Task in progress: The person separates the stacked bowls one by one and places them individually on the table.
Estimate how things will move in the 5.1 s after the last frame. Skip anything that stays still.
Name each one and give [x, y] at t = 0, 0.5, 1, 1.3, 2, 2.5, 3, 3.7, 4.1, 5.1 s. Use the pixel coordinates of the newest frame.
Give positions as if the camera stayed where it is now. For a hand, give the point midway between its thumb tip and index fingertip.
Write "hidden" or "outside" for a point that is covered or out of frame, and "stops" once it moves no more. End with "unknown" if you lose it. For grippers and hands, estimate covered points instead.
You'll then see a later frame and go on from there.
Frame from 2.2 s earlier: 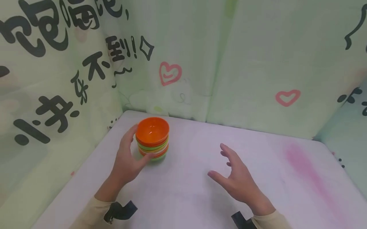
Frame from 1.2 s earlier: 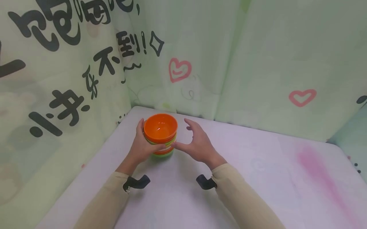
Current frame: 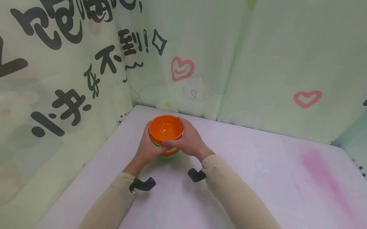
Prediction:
orange plastic bowl: [166, 129] [174, 120] [198, 115] [204, 122] [205, 131] stops
right hand: [175, 129] [183, 120] [206, 116] [211, 121] [213, 131] [212, 131] [211, 124] [176, 129] stops

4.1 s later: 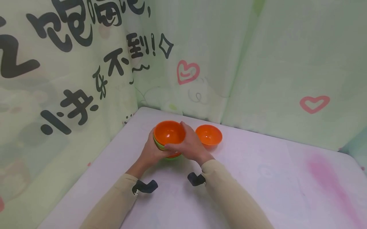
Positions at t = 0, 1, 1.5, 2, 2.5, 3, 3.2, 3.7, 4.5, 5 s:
orange plastic bowl: [169, 134] [170, 133] [183, 122] [211, 118] [236, 125] [239, 135] [238, 138] [238, 141] stops
right hand: [178, 132] [179, 130] [191, 120] [218, 116] [243, 123] [246, 133] [245, 135] [245, 140] [243, 141] [246, 135]

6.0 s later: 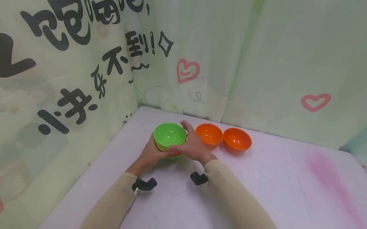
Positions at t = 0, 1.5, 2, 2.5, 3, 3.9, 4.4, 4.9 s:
green plastic bowl: [170, 136] [181, 125] [200, 127] [208, 144] [207, 151] [206, 147] stops
right hand: [180, 133] [189, 124] [206, 127] [215, 144] [213, 150] [211, 146] [211, 144] [210, 141]

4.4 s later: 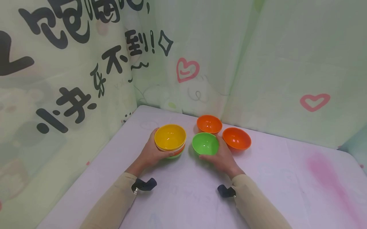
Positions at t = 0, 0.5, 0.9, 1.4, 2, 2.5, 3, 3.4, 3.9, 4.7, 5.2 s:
yellow plastic bowl: [170, 137] [170, 137] [170, 137] [170, 136] [170, 137] [180, 132] [206, 134] [228, 145] [242, 159] [240, 157] [239, 153]
right hand: [210, 144] [209, 141] [196, 136] [179, 135] [178, 134] [188, 130] [212, 133] [234, 144] [248, 158] [247, 156] [245, 152]

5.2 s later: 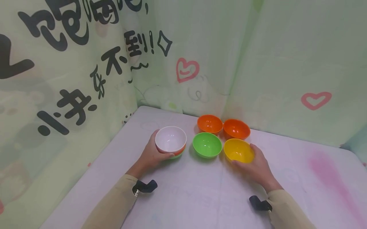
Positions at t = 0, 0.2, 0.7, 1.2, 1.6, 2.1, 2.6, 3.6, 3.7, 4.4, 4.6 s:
white plastic bowl: [171, 139] [171, 139] [171, 139] [171, 139] [171, 139] [171, 139] [170, 139] [171, 136] [172, 134] [191, 145] [195, 148]

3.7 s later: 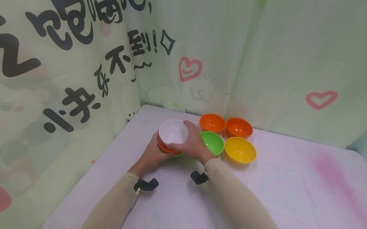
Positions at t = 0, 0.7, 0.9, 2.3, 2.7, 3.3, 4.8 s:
white plastic bowl: [174, 133] [193, 144] [196, 147] [202, 169] stops
orange plastic bowl: [166, 147] [166, 147] [166, 147] [166, 147] [166, 147] [166, 147] [171, 137]
right hand: [181, 131] [198, 142] [201, 145] [209, 167] [209, 166] [208, 165] [181, 136]

